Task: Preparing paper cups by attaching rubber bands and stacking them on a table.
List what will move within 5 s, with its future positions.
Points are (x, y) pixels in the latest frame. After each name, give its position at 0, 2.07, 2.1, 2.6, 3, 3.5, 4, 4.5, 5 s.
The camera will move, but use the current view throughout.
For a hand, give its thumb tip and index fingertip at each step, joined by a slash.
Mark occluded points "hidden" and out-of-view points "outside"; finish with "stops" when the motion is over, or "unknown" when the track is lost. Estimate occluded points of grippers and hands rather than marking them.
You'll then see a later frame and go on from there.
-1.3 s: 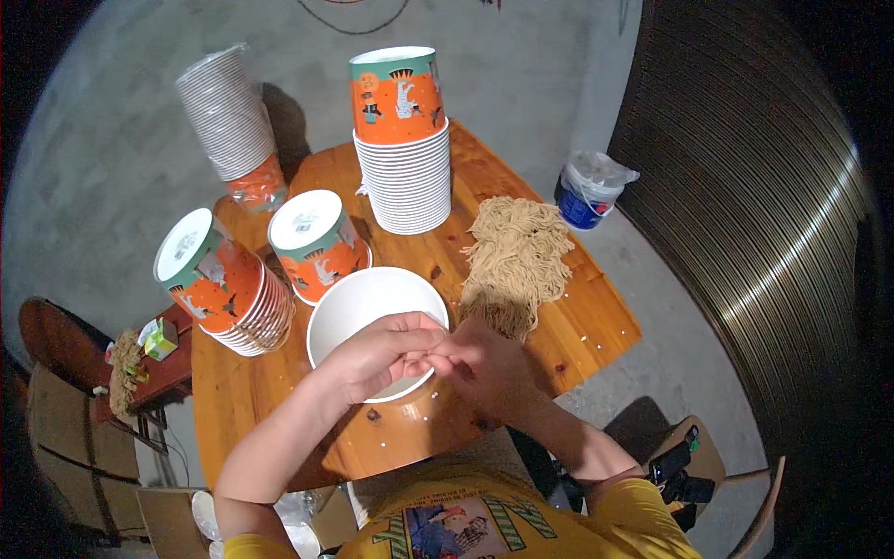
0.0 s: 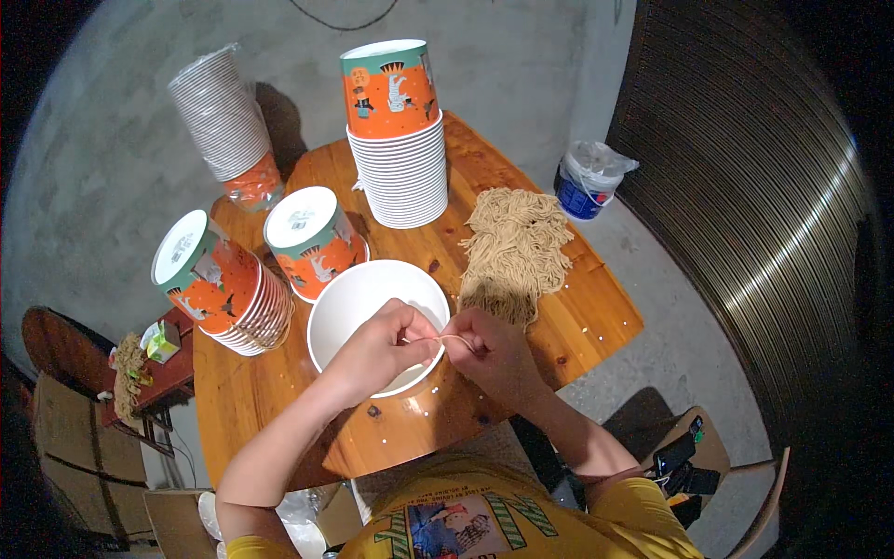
open paper cup with white interior: (377, 320) (377, 320) (377, 320) (377, 320) (375, 312) (369, 298) (380, 297) stops
strand of tan twine: (444, 337) (442, 337) (443, 337) (447, 350) (429, 359) (397, 364) stops
left hand: (436, 350)/(428, 343) (436, 344)/(431, 314) (438, 345)/(433, 314) (433, 342)/(427, 339) (425, 347)/(424, 334) (349, 370)/(343, 355) (401, 371)/(409, 376) (399, 364)/(408, 371) (399, 374)/(408, 374)
right hand: (448, 342)/(455, 338) (452, 344)/(451, 337) (452, 343)/(453, 336) (456, 359)/(462, 355) (435, 372)/(439, 375) (412, 403)/(407, 404) (405, 401)/(406, 405) (406, 402)/(411, 402) (414, 402)/(416, 396)

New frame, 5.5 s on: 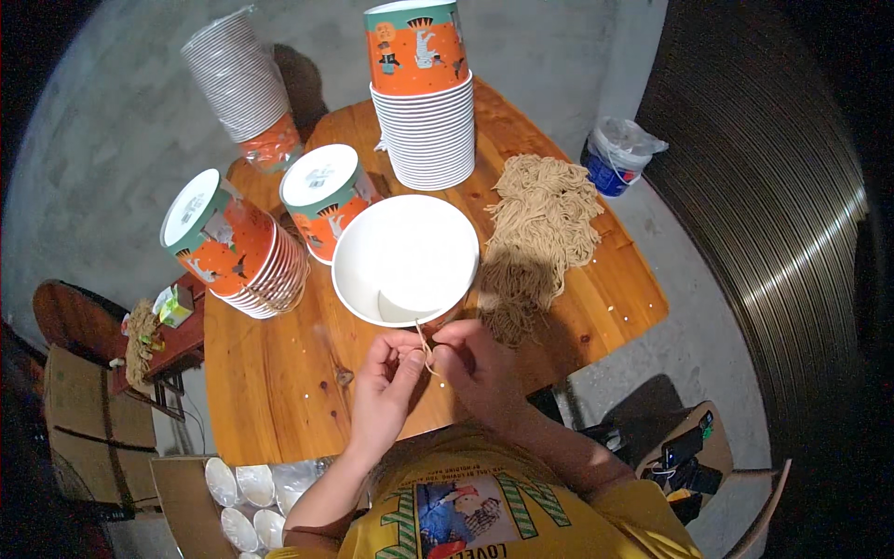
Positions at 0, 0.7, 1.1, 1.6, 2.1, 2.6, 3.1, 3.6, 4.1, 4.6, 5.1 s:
left hand: (418, 351)/(421, 343) (410, 352)/(404, 335) (404, 336)/(408, 319) (402, 340)/(402, 323) (395, 320)/(394, 313) (391, 321)/(399, 301) (419, 355)/(415, 344) (397, 332)/(403, 337) (394, 332)/(406, 339) (391, 334)/(407, 338) (405, 356)/(413, 349)
right hand: (440, 352)/(446, 342) (429, 356)/(432, 354) (430, 351)/(433, 344) (445, 335)/(448, 337) (444, 336)/(445, 341) (439, 336)/(436, 344) (426, 363)/(433, 350) (419, 361)/(424, 348) (430, 353)/(430, 345) (428, 348)/(424, 348) (429, 361)/(431, 358)

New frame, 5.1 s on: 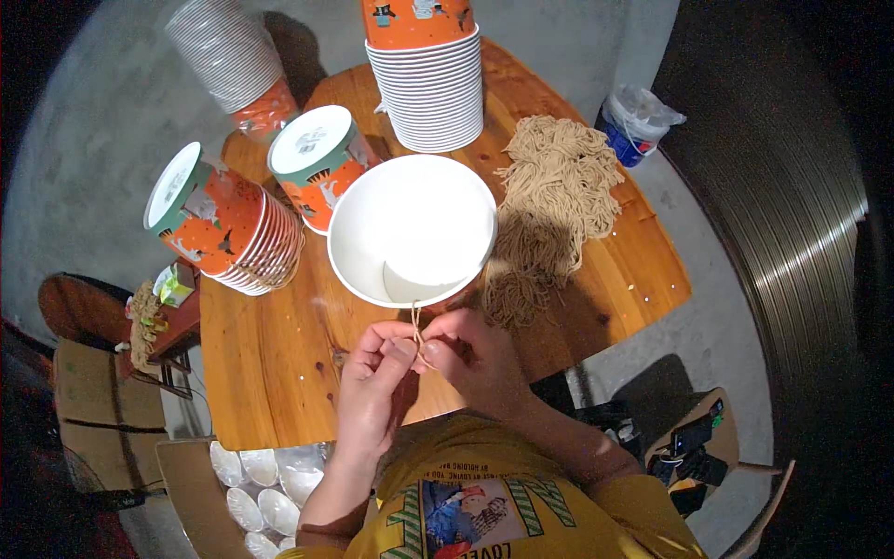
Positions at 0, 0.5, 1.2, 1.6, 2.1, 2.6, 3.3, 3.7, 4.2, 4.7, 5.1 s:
strand of tan twine: (418, 334) (435, 317) (435, 300) (428, 298) (432, 307) (433, 306) (429, 305) stops
left hand: (403, 339)/(412, 330) (404, 327)/(409, 298) (416, 295)/(407, 290) (421, 305)/(414, 296) (422, 312)/(411, 302) (422, 313)/(415, 307) (405, 305)/(398, 300) (412, 310)/(407, 307) (401, 311)/(398, 302) (409, 311)/(403, 305) (407, 318)/(408, 306)
right hand: (430, 344)/(433, 340) (446, 324)/(453, 320) (455, 292)/(459, 279) (446, 299)/(457, 297) (439, 313)/(453, 298) (443, 310)/(450, 294) (447, 308)/(460, 295) (431, 314)/(443, 300) (434, 312)/(442, 307) stops

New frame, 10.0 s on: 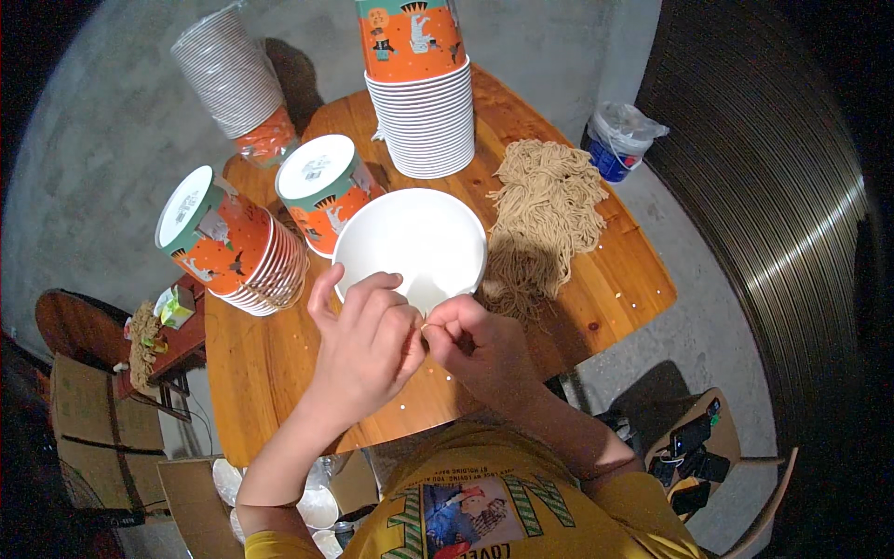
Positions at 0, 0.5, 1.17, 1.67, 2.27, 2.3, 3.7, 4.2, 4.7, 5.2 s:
left hand: (413, 333)/(412, 319) (407, 334)/(406, 326) (417, 339)/(415, 337) (411, 331)/(411, 331) (420, 344)/(415, 336) (421, 345)/(415, 337) (427, 347)/(423, 339) (426, 345)/(423, 341) (421, 342)/(420, 337) (418, 341)/(416, 333)

